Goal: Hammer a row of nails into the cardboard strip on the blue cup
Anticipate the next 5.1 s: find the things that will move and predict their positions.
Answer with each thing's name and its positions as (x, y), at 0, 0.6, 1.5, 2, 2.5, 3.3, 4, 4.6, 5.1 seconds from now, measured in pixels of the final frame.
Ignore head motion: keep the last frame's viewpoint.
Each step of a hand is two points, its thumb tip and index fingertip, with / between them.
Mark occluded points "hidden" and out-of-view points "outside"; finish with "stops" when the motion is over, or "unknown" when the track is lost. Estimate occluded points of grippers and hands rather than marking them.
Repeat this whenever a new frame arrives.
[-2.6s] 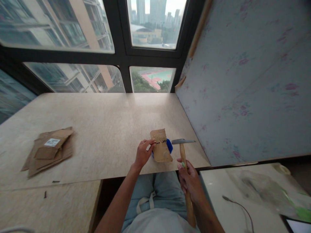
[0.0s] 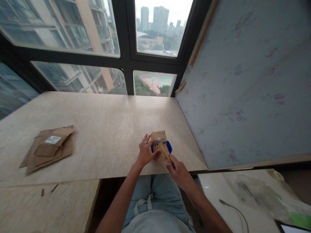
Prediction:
wooden-handled hammer: (170, 161) (176, 163) (172, 165) (181, 168) (185, 169) (180, 164) (167, 161) stops
long dark nail: (54, 188) (54, 188) (40, 193) (121, 152) (150, 144) stops
left hand: (159, 150)/(155, 140) (121, 160)/(117, 155) (51, 190)/(56, 187) (129, 146)/(131, 144) (151, 143)/(151, 141) (152, 146)/(154, 141) stops
right hand: (166, 162)/(163, 160) (171, 164)/(170, 161) (164, 170)/(166, 164) (174, 169)/(174, 164) (179, 168)/(179, 164) (174, 165)/(172, 160) (165, 163)/(163, 158) stops

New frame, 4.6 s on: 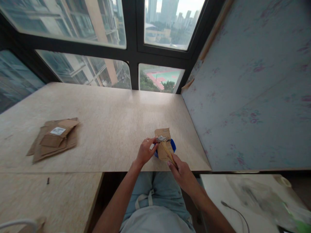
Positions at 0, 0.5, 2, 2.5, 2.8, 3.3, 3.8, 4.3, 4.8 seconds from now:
wooden-handled hammer: (172, 159) (172, 159) (181, 160) (188, 160) (192, 156) (187, 152) (186, 150) (185, 150) (189, 151)
left hand: (156, 144)/(159, 139) (156, 144)/(159, 138) (159, 146)/(162, 142) (152, 148)/(153, 140) (149, 152)/(148, 147) (162, 157)/(160, 163) (161, 154)/(161, 159) (160, 152)/(158, 159) (159, 152)/(157, 158)
right hand: (169, 162)/(166, 156) (170, 162)/(167, 156) (174, 158)/(173, 156) (181, 160)/(179, 157) (187, 155)/(186, 152) (185, 152)/(184, 148) (184, 151)/(183, 147) (184, 151)/(184, 148) (175, 144)/(173, 138)

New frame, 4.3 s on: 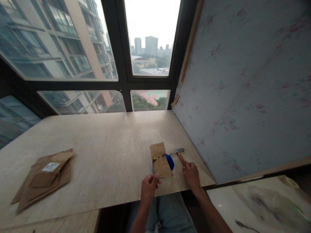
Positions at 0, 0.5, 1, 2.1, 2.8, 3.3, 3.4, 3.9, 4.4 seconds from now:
long dark nail: (154, 160) (154, 160) (152, 161) (144, 157) (149, 163) hidden hidden hidden hidden
left hand: (159, 173)/(159, 181) (158, 173)/(158, 180) (152, 164)/(151, 156) (143, 153)/(145, 154) (148, 159)/(149, 161) (157, 156)/(160, 155) (158, 156)/(160, 155) (157, 156)/(159, 156) (160, 156)/(159, 152)
right hand: (185, 167)/(184, 163) (173, 160)/(170, 155) (156, 160)/(155, 159) (156, 157)/(154, 158) (169, 153)/(168, 155) (168, 161)/(166, 162) (166, 165)/(163, 165) (163, 170)/(161, 172) (163, 170)/(160, 171)

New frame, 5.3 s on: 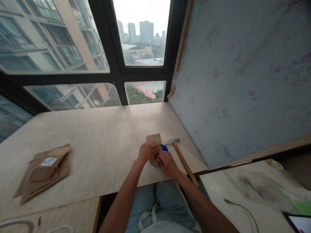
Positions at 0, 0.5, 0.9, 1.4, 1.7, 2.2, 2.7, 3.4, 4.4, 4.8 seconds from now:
short dark nail: hidden hidden hidden (158, 156) (156, 157) (148, 149) (150, 148) (125, 163) (44, 214) (45, 214)
left hand: (158, 147)/(159, 146) (155, 148)/(158, 145) (156, 148)/(156, 143) (154, 155)/(154, 151) (156, 158)/(157, 157) (149, 148)/(149, 149) (151, 148)/(153, 148) (123, 160)/(125, 163) (46, 218)/(48, 212) (50, 206)/(40, 198)
right hand: (158, 159)/(156, 161) (159, 160)/(156, 162) (159, 160)/(157, 162) (160, 157)/(159, 158) (158, 158)/(157, 160) (166, 154)/(164, 155) (179, 155)/(179, 152) (175, 160)/(174, 156) (183, 160)/(183, 158) (181, 163)/(184, 160)

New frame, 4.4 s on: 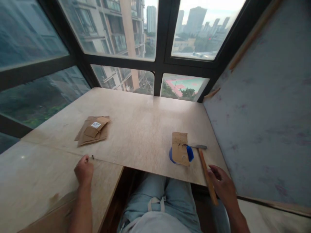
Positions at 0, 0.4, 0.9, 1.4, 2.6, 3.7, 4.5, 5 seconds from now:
wooden-handled hammer: (205, 168) (205, 167) (207, 164) (203, 154) (198, 147) (204, 147) (214, 155) (212, 157)
brown cardboard strip: (180, 148) (180, 148) (180, 148) (180, 148) (181, 145) (184, 142) stops
blue cup: (181, 155) (181, 155) (181, 155) (184, 152) (182, 152) (183, 149) stops
left hand: (90, 161)/(91, 158) (95, 155)/(91, 146) (164, 147)/(162, 150) (175, 149)/(171, 154) (175, 146)/(172, 145) (178, 142)/(177, 141) (180, 131)/(178, 128) (180, 134)/(182, 131)
right hand: (210, 169)/(209, 167) (203, 171)/(206, 169) (205, 169)/(205, 168) (195, 156)/(197, 156) (194, 151)/(193, 148) (195, 145)/(199, 148) (207, 156)/(205, 158) (206, 156)/(205, 160)

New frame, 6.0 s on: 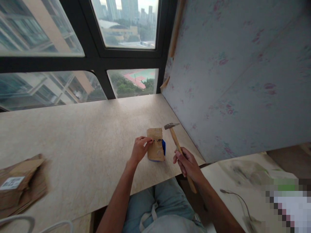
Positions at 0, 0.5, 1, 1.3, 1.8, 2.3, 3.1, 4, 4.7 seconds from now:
wooden-handled hammer: (179, 149) (174, 153) (171, 152) (169, 151) (167, 153) (167, 152) (180, 153) (174, 152) (176, 153)
left hand: (150, 141)/(152, 140) (150, 142)/(153, 140) (150, 142)/(151, 138) (149, 142)/(151, 135) (150, 143)/(149, 135) (150, 143)/(148, 133) (159, 142)/(159, 139) (158, 142)/(158, 141) (158, 142)/(158, 142)
right hand: (177, 152)/(175, 155) (174, 157)/(168, 153) (170, 157)/(167, 156) (167, 155)/(164, 154) (167, 158)/(162, 155) (168, 158)/(163, 154) (178, 157)/(175, 154) (174, 157)/(170, 155) (175, 158)/(172, 154)

